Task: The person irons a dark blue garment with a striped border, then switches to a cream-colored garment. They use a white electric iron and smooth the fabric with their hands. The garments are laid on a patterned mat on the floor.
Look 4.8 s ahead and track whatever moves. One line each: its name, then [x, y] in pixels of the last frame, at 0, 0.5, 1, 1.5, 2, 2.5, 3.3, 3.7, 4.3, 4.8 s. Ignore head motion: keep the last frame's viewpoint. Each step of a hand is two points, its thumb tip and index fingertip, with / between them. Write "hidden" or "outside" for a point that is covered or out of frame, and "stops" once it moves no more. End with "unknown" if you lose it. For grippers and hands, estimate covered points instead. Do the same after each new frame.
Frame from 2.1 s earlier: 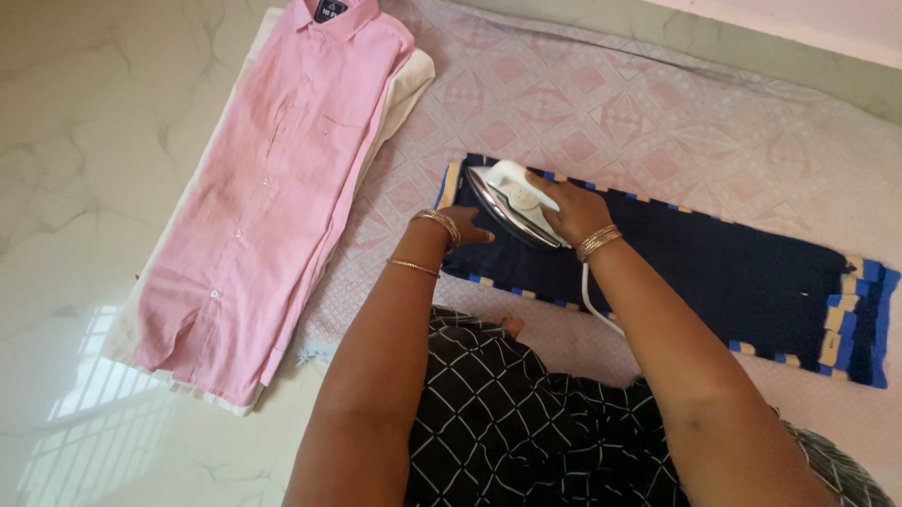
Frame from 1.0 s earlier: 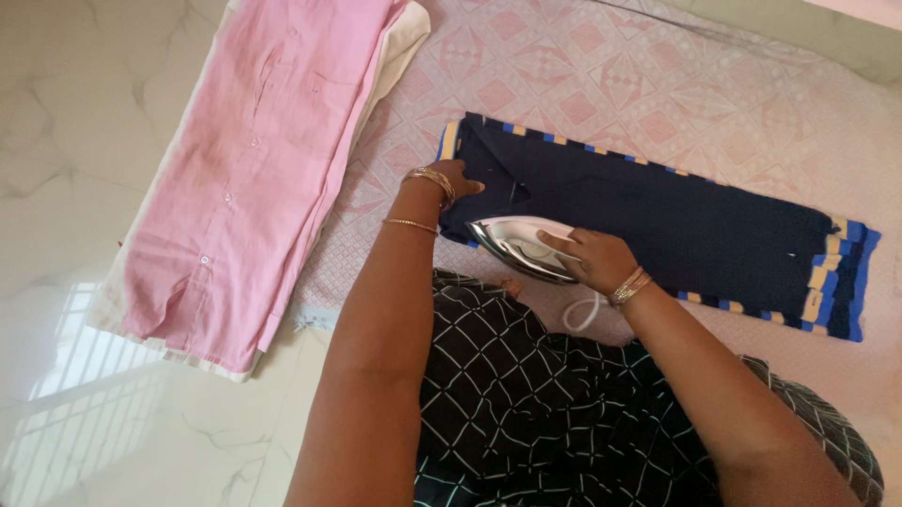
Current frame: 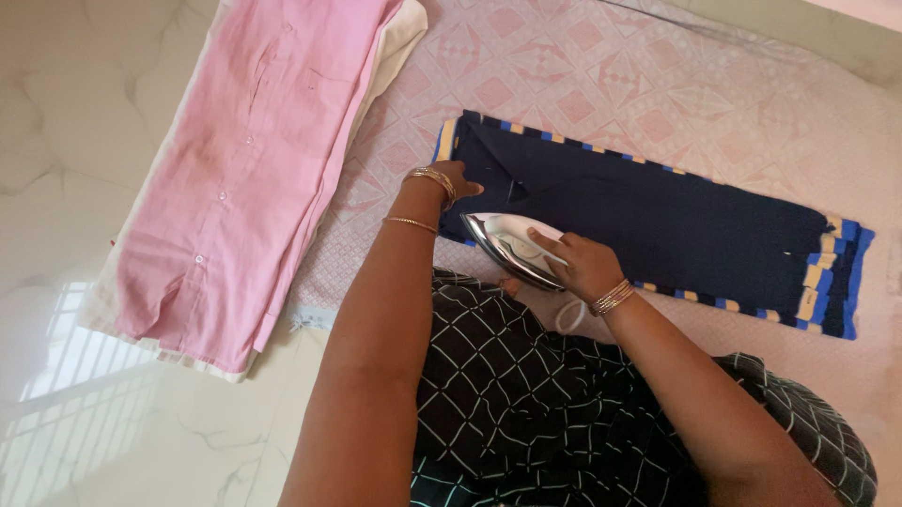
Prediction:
white electric iron: [519, 249] [494, 239] [526, 241] [506, 221] [488, 204] [494, 193] [522, 231] [581, 263] [654, 259] [762, 265]
left hand: [481, 191]/[459, 175] [479, 192]/[458, 177] [477, 190]/[455, 176] [453, 152]/[436, 149] [451, 141]/[433, 140] [458, 165]/[442, 160] [466, 195]/[449, 191] [468, 194]/[451, 181] [544, 192]/[547, 146] [572, 183]/[542, 147]
right hand: [549, 260]/[529, 232] [528, 248]/[501, 222] [556, 251]/[539, 222] [534, 230]/[522, 197] [512, 213]/[501, 180] [513, 201]/[503, 163] [546, 245]/[535, 211] [610, 281]/[607, 247] [678, 279]/[689, 243] [779, 287]/[806, 251]

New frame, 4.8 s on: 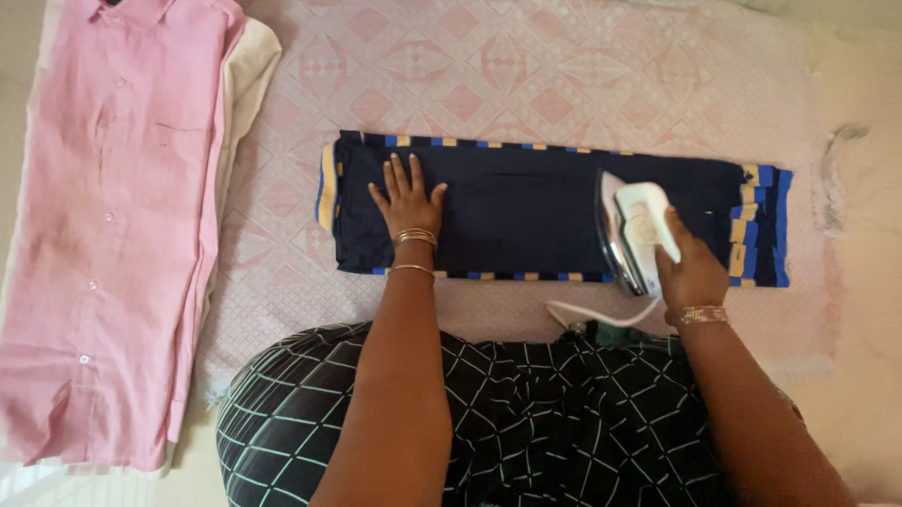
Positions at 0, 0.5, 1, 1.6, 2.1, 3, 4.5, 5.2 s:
white electric iron: [634, 234] [618, 223] [673, 242] [771, 245] [724, 221] [604, 227] [606, 238] [793, 321]
left hand: [448, 188]/[410, 158] [425, 176]/[382, 156] [501, 213]/[473, 173] [507, 216]/[480, 181] [505, 214]/[477, 179] [501, 212]/[473, 177] [503, 216]/[474, 179] [500, 231]/[467, 197]
right hand: [653, 252]/[667, 213] [645, 243]/[653, 206] [692, 259]/[709, 221] [778, 258]/[820, 227] [730, 241]/[761, 203] [628, 247]/[641, 204] [628, 252]/[646, 210] [799, 343]/[820, 342]

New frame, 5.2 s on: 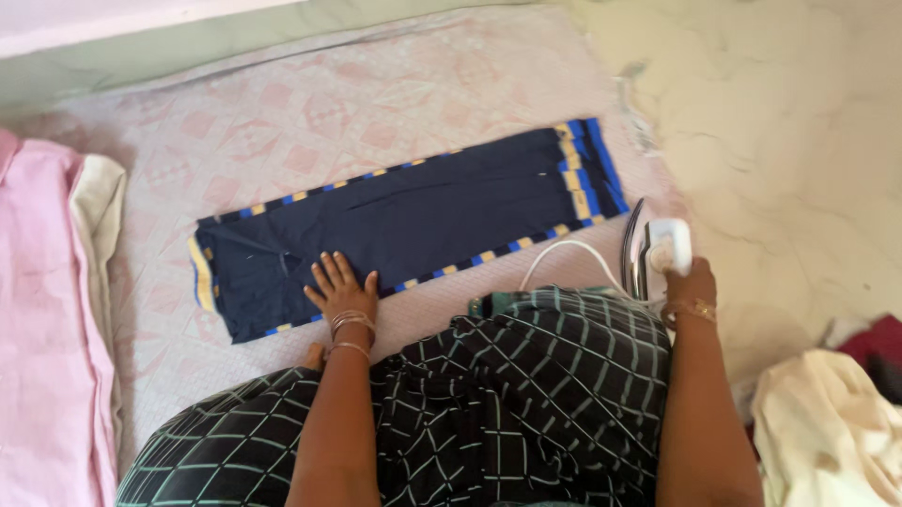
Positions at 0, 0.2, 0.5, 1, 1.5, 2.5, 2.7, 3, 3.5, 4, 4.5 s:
white electric iron: [654, 255] [695, 295] [764, 332] [681, 224] [674, 226] stops
navy shirt with blue and tan stripes: [416, 224] [416, 224] [416, 224] [416, 224] [416, 224] [416, 224] [383, 227] [367, 230] [352, 225] [318, 228] outside
left hand: [374, 272]/[334, 254] [381, 280]/[340, 260] [398, 301]/[358, 270] [411, 333]/[382, 293] [417, 333]/[386, 296] [305, 273]/[321, 273] [302, 265]/[315, 264] [293, 264]/[318, 254] [374, 267]/[364, 250] [314, 240]/[300, 219] outside
right hand: [668, 271]/[686, 264] [714, 340]/[736, 335] [776, 371]/[804, 371] [681, 249]/[705, 242] [667, 248]/[688, 236] [431, 312]/[424, 292] [412, 329]/[405, 311] [366, 303]/[351, 267] [346, 257]/[311, 236] [308, 370]/[277, 336] [462, 302]/[464, 263]

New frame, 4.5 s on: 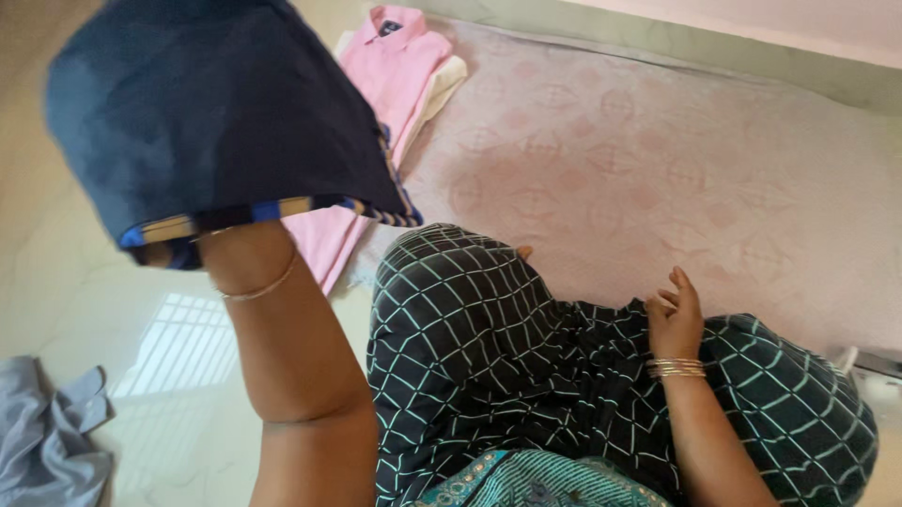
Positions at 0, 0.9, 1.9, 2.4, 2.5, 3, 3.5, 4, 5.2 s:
navy shirt with blue and tan stripes: [218, 127] [20, 299] [138, 199] [229, 141] [272, 123] [311, 121] [305, 144] stops
left hand: [245, 122]/[225, 107] [52, 252]/[22, 255] [125, 220]/[94, 224] [285, 114]/[261, 105] [334, 96]/[312, 85] [383, 123]/[358, 106] [330, 233]/[338, 250] [795, 460]/[828, 438] [762, 382]/[777, 327]
right hand: [650, 296]/[675, 267] [561, 234]/[570, 216] [558, 234]/[563, 212] [565, 232]/[571, 209] [566, 232]/[573, 208] [567, 231]/[574, 208] [596, 318]/[609, 300] [820, 431]/[850, 405] outside/[886, 505]

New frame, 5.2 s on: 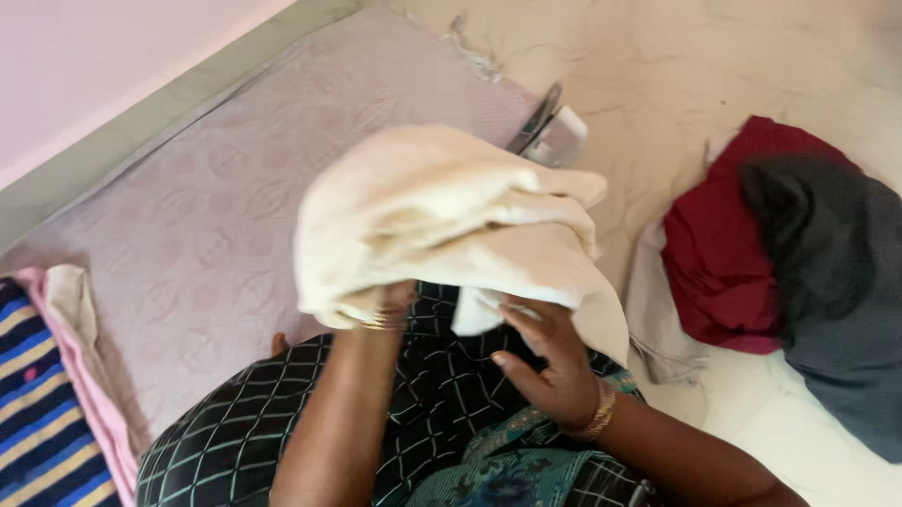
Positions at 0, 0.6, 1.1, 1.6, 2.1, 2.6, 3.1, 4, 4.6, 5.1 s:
cream-colored shirt: [451, 232] [200, 252] [189, 262] [215, 244] [198, 264] [117, 306] [123, 280] [130, 272] [101, 305] [114, 288]
left hand: [427, 284]/[402, 241] [199, 343]/[195, 352] [242, 340]/[200, 326] [206, 318]/[207, 321] [110, 339]/[121, 330] [285, 297]/[234, 264] [201, 285]/[200, 279] [226, 279]/[216, 264] [214, 285]/[193, 278] [146, 260]/[131, 253]
right hand: [495, 353]/[502, 302] [353, 256]/[344, 230] [307, 303]/[293, 292] [360, 154]/[358, 145] [330, 273]/[326, 251] [249, 228]/[246, 197] [264, 296]/[257, 252] [262, 283]/[233, 237] [173, 202]/[194, 203] [339, 157]/[331, 149]

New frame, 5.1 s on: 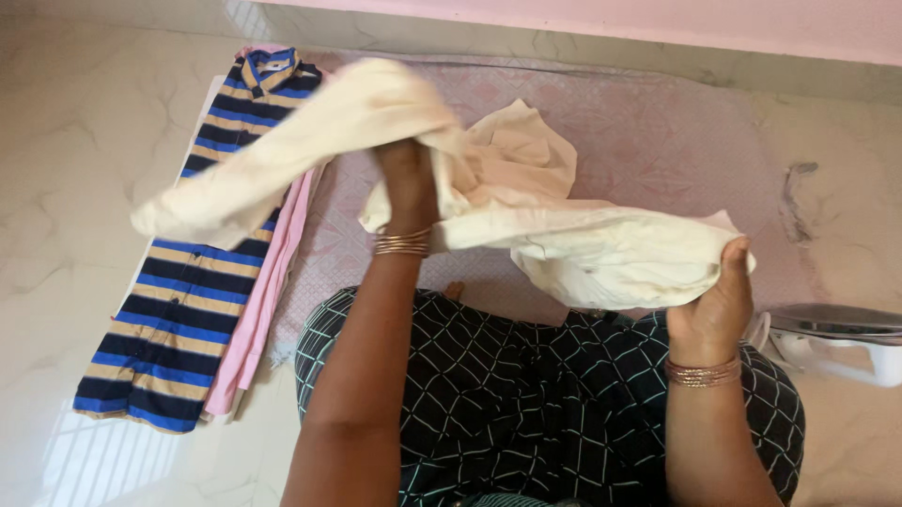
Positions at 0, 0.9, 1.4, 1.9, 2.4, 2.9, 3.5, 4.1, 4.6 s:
cream-colored shirt: [493, 197] [528, 208] [485, 199] [373, 193] [398, 172] [420, 165] [451, 205] [457, 214] [445, 217]
left hand: [454, 167]/[449, 153] [450, 218]/[453, 204] [391, 201]/[376, 176] [327, 159]/[308, 129] [381, 131]/[352, 91] [414, 35]/outside [537, 281]/[530, 246] [520, 301]/[528, 294] [542, 304]/[548, 296]
right hand: [743, 249]/[709, 225] [630, 276]/[637, 257] [587, 249]/[599, 238] [452, 226]/[478, 215] [464, 278]/[454, 241] [538, 273]/[533, 263] [573, 268]/[584, 265] [610, 264]/[616, 256] [578, 201]/[589, 191]

